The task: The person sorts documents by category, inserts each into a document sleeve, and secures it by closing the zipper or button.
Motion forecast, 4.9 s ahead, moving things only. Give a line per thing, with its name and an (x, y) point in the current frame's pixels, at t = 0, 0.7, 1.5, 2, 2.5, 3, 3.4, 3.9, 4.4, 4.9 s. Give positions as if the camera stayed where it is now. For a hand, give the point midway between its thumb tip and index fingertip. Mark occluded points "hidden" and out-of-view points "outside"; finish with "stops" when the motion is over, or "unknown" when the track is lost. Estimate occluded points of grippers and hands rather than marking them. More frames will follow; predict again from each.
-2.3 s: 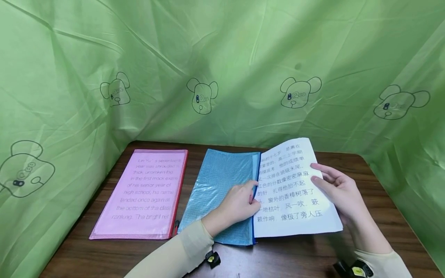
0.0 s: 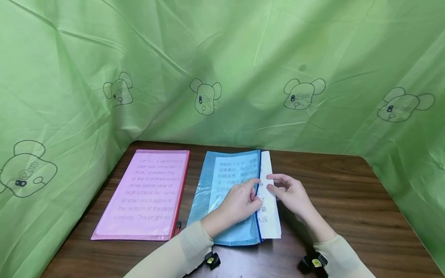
blue zippered document sleeve: (226, 196) (228, 198) (231, 199) (230, 200) (229, 201) (229, 202) (229, 202) (229, 202) (229, 203) (229, 209)
white sheet with Chinese text: (242, 195) (240, 197) (235, 198) (233, 199) (231, 201) (231, 202) (231, 202) (231, 202) (230, 203) (230, 209)
left hand: (259, 191) (259, 192) (261, 194) (262, 194) (259, 195) (258, 192) (257, 160) (255, 157) (256, 164) (256, 164)
right hand: (267, 183) (263, 186) (261, 189) (259, 192) (265, 191) (273, 174) (267, 157) (264, 156) (263, 160) (266, 161)

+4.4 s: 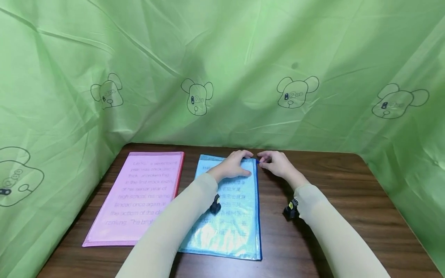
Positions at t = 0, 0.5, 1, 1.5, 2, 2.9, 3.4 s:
blue zippered document sleeve: (224, 205) (224, 211) (222, 217) (222, 219) (222, 213) (224, 197) (222, 197)
white sheet with Chinese text: (225, 205) (225, 211) (223, 217) (223, 219) (223, 213) (225, 197) (224, 197)
left hand: (251, 164) (251, 164) (249, 162) (249, 162) (249, 158) (231, 139) (225, 137)
right hand: (258, 160) (261, 161) (260, 164) (259, 166) (260, 168) (270, 215) (280, 239)

